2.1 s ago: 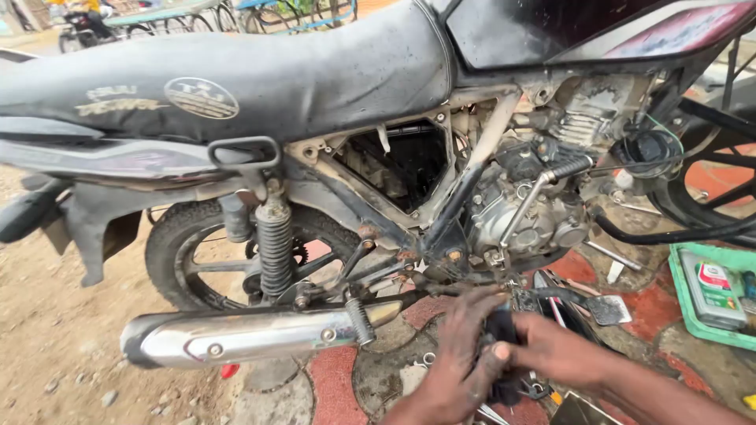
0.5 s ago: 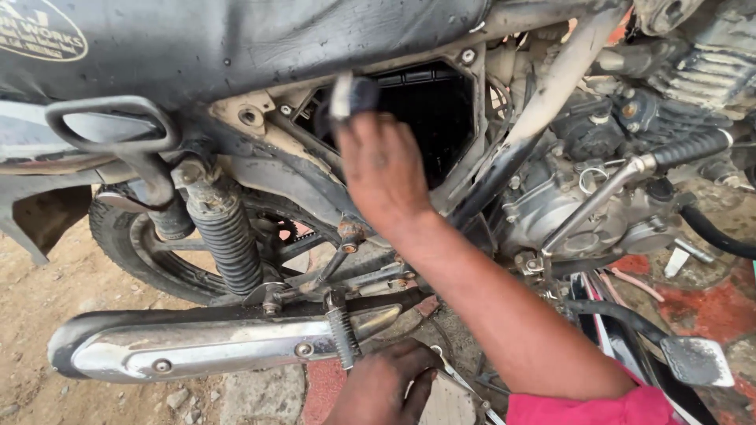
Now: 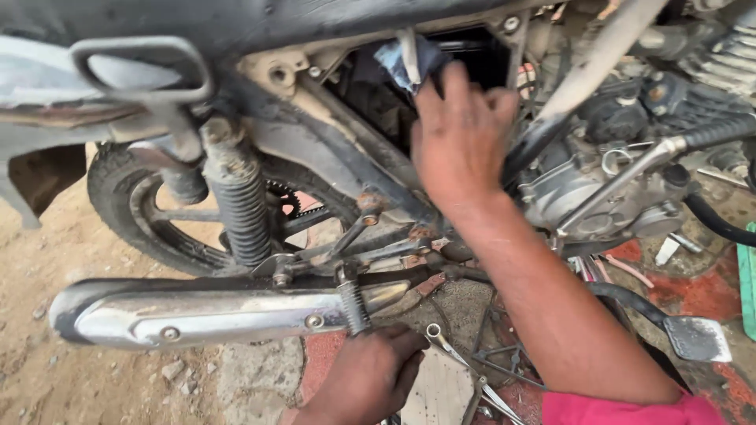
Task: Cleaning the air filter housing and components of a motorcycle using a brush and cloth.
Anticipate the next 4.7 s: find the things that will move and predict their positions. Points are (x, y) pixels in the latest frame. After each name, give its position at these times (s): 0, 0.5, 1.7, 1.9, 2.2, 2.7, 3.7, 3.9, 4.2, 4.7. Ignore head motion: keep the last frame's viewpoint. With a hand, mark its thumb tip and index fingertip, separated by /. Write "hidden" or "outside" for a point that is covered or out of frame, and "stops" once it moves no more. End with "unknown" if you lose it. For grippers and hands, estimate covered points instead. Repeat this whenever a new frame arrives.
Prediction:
dark blue cloth: (408, 65) (396, 133) (405, 347) (380, 305) (401, 318) (406, 332) (340, 318) (358, 304) (348, 322) (359, 330)
beige plastic air filter cover: (439, 392) (439, 392) (439, 392) (439, 392) (423, 388) (427, 390) (439, 356) (415, 352) (409, 367) (410, 356)
left hand: (416, 357)/(420, 347) (411, 354)/(415, 346) (418, 320)/(417, 317) (384, 303)/(384, 289) (387, 319)/(392, 302) (414, 322)/(408, 301) (319, 275)/(324, 264) (301, 267)/(322, 256) (311, 272)/(322, 271) (326, 280)/(337, 278)
right hand: (423, 113)/(411, 86) (409, 151)/(396, 125) (511, 405)/(479, 364) (531, 422)/(490, 363) (461, 408)/(441, 382) (436, 372)/(457, 369) (473, 383)/(483, 357) (441, 353)/(453, 357) (427, 334)/(433, 336) (420, 326)/(428, 314)

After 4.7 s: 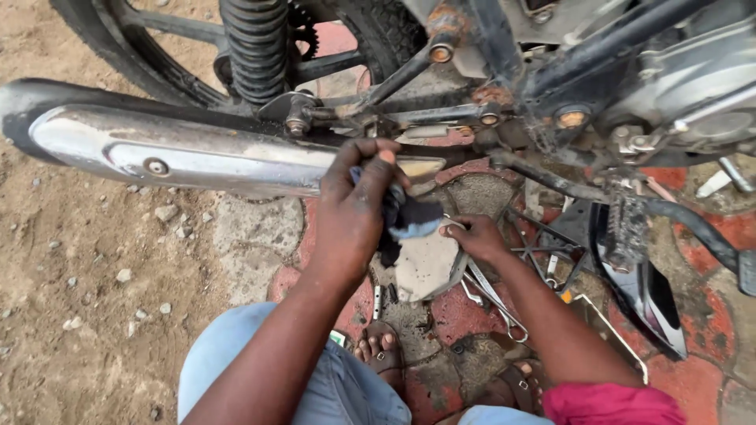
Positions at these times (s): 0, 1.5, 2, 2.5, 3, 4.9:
dark blue cloth: (405, 217) (404, 262) (402, 316) (336, 260) (404, 291) (396, 333)
beige plastic air filter cover: (425, 260) (631, 294) (628, 286) (465, 306) (547, 259) hidden
left hand: (374, 147)/(387, 148) (463, 320)/(497, 247) (475, 370)/(484, 246) (401, 245)/(419, 206) (478, 263)/(478, 220) unknown
right hand: (443, 232)/(453, 222) (660, 403)/(649, 384) (675, 379)/(676, 370) (609, 360)/(643, 277) (610, 301)/(621, 288) (719, 372)/(718, 371)

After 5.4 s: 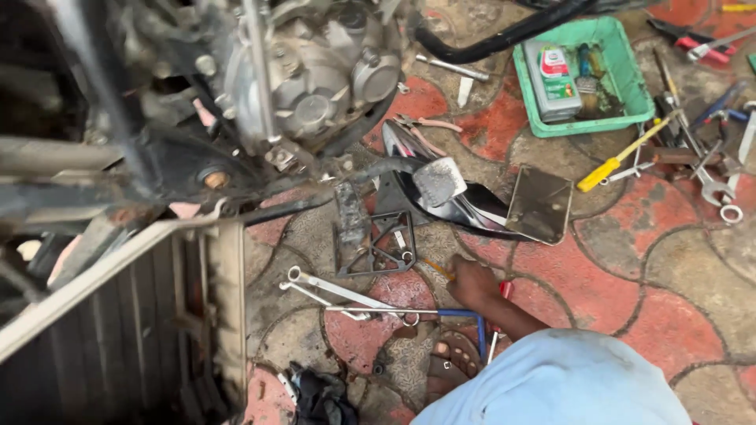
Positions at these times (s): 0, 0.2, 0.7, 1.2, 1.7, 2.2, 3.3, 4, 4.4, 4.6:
beige plastic air filter cover: hidden (197, 330) (214, 355) (175, 380) (215, 352) (156, 377) outside outside outside outside
orange scraper blade: (437, 269) (503, 267) (392, 330) (354, 343) (324, 380) (328, 358) hidden (132, 406) outside outside
right hand: (463, 287)/(464, 269) (507, 284)/(506, 265) (392, 370)/(384, 318) (335, 380)/(341, 360) (300, 406)/(292, 380) (305, 383)/(303, 370) outside outside outside outside

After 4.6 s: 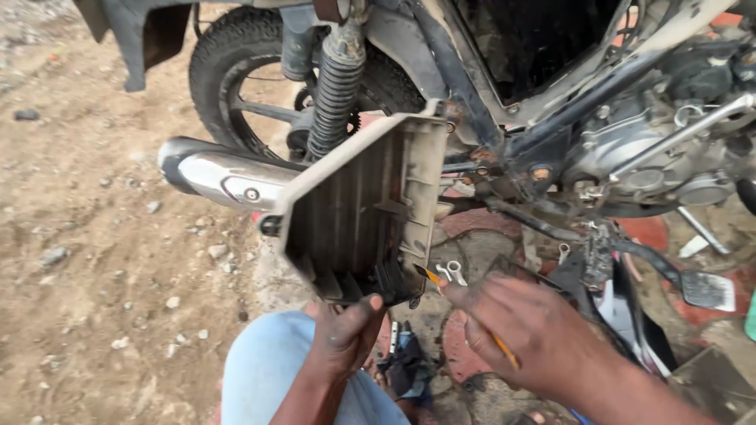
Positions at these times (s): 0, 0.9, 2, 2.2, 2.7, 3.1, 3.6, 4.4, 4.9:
beige plastic air filter cover: (360, 210) (462, 199) (442, 198) (444, 199) (448, 197) (427, 190) (477, 213) (500, 224) (454, 213)
orange scraper blade: (469, 315) (520, 310) (500, 303) (483, 282) (500, 301) (504, 320) (480, 313) (574, 318) (548, 296)
left hand: (368, 292)/(364, 242) (454, 285)/(443, 237) (446, 283)/(443, 227) (445, 280)/(440, 224) (441, 282)/(434, 218) (427, 274)/(422, 211) (449, 286)/(448, 228) (461, 267)/(476, 222) (446, 276)/(439, 231)
right hand: (465, 322)/(446, 289) (506, 313)/(498, 291) (503, 303)/(502, 284) (482, 314)/(484, 286) (488, 303)/(488, 285) (493, 329)/(492, 293) (472, 316)/(477, 289) (550, 294)/(555, 275) (538, 293)/(545, 270)

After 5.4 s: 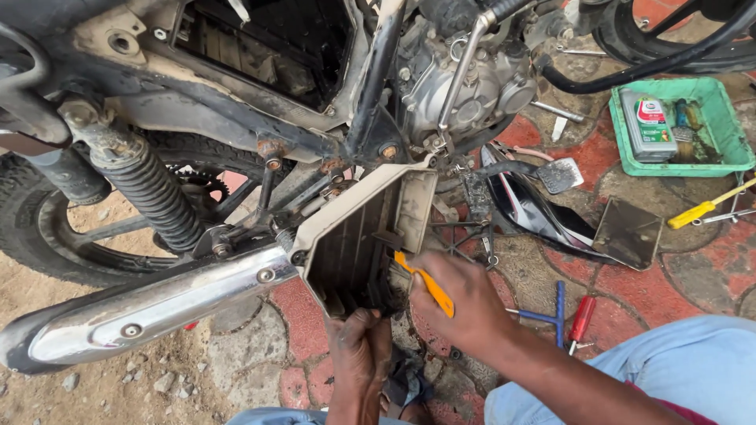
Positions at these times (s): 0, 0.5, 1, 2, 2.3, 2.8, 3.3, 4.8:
beige plastic air filter cover: (364, 242) (367, 237) (351, 240) (363, 244) (361, 240) (377, 246) (399, 249) (384, 255)
orange scraper blade: (425, 281) (434, 259) (415, 308) (416, 318) (410, 324) (454, 255) (467, 244) (462, 278)
left hand: (378, 314)/(354, 264) (375, 308)/(353, 265) (371, 306)/(349, 257) (369, 311)/(353, 266) (370, 303)/(360, 268) (371, 304)/(357, 270) (387, 307)/(366, 274) (375, 302)/(359, 271)
right hand: (422, 268)/(422, 252) (415, 276)/(415, 265) (406, 303)/(403, 282) (409, 314)/(401, 298) (410, 314)/(405, 298) (447, 255)/(439, 247) (462, 239)/(455, 227) (455, 283)/(454, 271)

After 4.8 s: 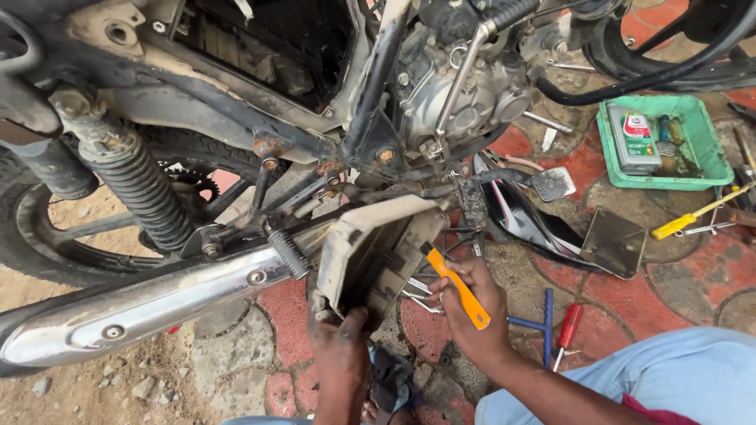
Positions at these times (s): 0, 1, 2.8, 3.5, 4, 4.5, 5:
beige plastic air filter cover: (378, 260) (369, 255) (373, 204) (363, 292) (353, 274) (368, 271) (414, 273)
orange scraper blade: (455, 284) (424, 305) hidden (403, 335) (426, 338) (430, 342) (410, 354)
left hand: (368, 307)/(352, 276) (378, 317)/(363, 293) (325, 243)/(348, 236) (372, 334)/(348, 314) (355, 326)/(331, 295) (307, 326)/(343, 280) (323, 328)/(350, 283)
right hand: (448, 289)/(448, 277) (414, 302)/(411, 293) (442, 354)/(430, 347) (411, 322)/(406, 312) (426, 354)/(420, 350) (424, 347)/(402, 303) (407, 356)/(394, 327)

